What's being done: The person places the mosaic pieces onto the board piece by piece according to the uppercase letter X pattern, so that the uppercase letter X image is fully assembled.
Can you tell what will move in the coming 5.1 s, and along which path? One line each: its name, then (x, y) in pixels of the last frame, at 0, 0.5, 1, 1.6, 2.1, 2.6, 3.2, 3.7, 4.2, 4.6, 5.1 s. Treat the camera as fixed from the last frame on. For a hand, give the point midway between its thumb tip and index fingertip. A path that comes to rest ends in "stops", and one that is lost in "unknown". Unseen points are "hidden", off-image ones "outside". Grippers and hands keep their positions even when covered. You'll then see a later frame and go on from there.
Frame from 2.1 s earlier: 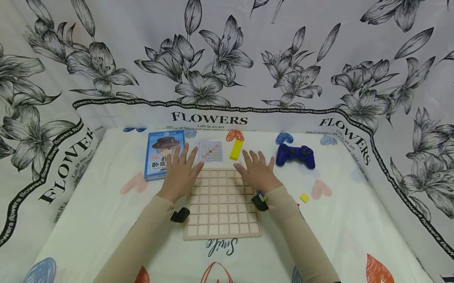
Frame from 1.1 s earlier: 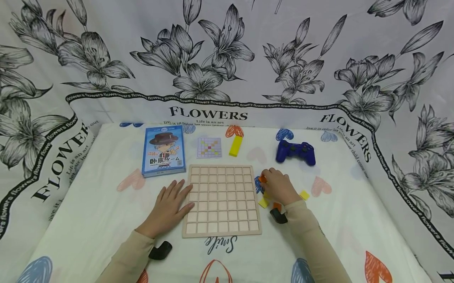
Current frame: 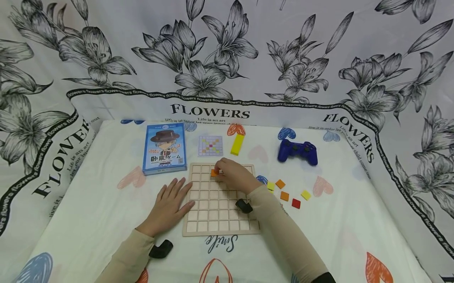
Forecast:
orange square tile: (214, 173) (205, 177) stops
yellow square tile: (306, 195) (306, 195) (306, 195) (306, 195) (306, 195) (306, 195) (307, 195) (291, 182) (261, 175) (246, 176) (241, 177)
right hand: (210, 177) (200, 179) (199, 178) (215, 176) (272, 190) (296, 197) (301, 197) (286, 185) (257, 179) (242, 177) (236, 179)

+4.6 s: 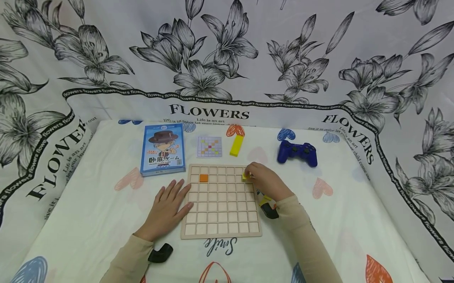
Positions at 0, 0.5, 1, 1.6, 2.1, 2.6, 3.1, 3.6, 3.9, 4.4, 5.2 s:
red square tile: (297, 205) (297, 205) (297, 205) (297, 205) (297, 205) (296, 205) (296, 204) (296, 204) (294, 202) (268, 186) (222, 184)
right hand: (242, 179) (235, 180) (234, 180) (234, 180) (234, 181) (268, 191) (289, 206) (289, 207) (287, 204) (261, 189) (216, 189)

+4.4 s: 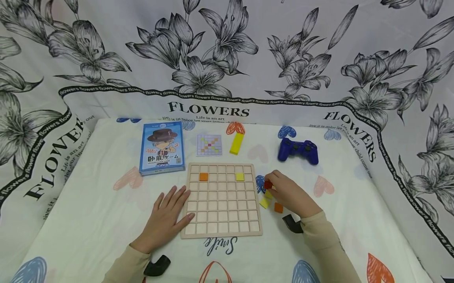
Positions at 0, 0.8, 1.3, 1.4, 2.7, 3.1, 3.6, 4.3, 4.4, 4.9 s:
red square tile: (268, 185) (222, 183) (213, 186) stops
orange square tile: (285, 196) (285, 196) (285, 196) (285, 196) (285, 196) (285, 196) (285, 196) (285, 195) (282, 193) (266, 185)
right hand: (261, 188) (216, 188) (208, 189) (207, 189) (212, 185) (248, 183) (277, 192) (279, 198) (278, 196) (261, 189)

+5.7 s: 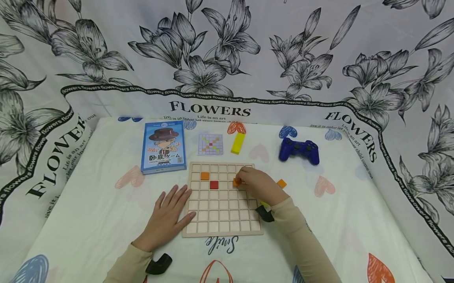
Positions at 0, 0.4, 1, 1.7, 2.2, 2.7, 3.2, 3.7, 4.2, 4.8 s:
orange square tile: (282, 184) (282, 184) (282, 184) (282, 184) (282, 184) (282, 185) (281, 182) (256, 186) (230, 192) (223, 195)
right hand: (232, 186) (228, 188) (227, 188) (232, 187) (269, 186) (275, 189) (276, 186) (251, 190) (226, 197) (218, 199)

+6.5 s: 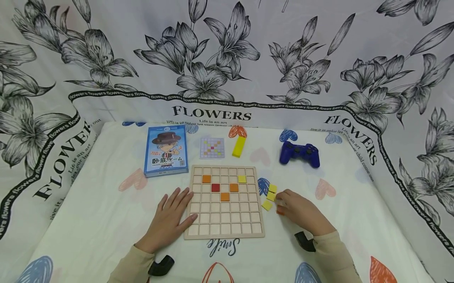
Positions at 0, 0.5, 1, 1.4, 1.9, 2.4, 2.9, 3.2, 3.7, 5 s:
orange square tile: (280, 211) (281, 209) (270, 203) (246, 198) (221, 203) (215, 207) stops
right hand: (272, 207) (275, 213) (268, 209) (243, 203) (218, 207) (210, 210) (208, 210) (209, 210) (247, 196) (265, 192)

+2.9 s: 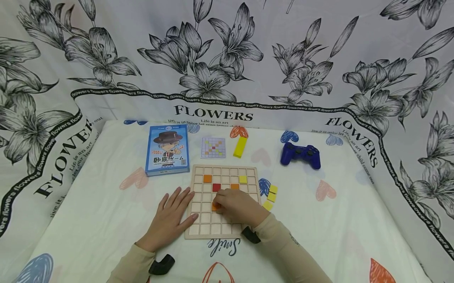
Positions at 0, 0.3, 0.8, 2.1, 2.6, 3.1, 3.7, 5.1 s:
yellow square tile: (274, 189) (274, 189) hidden (269, 188) (247, 201) (237, 207) stops
right hand: (210, 210) (210, 210) (248, 197) (267, 193) (245, 207) (233, 211) (231, 211) (268, 202)

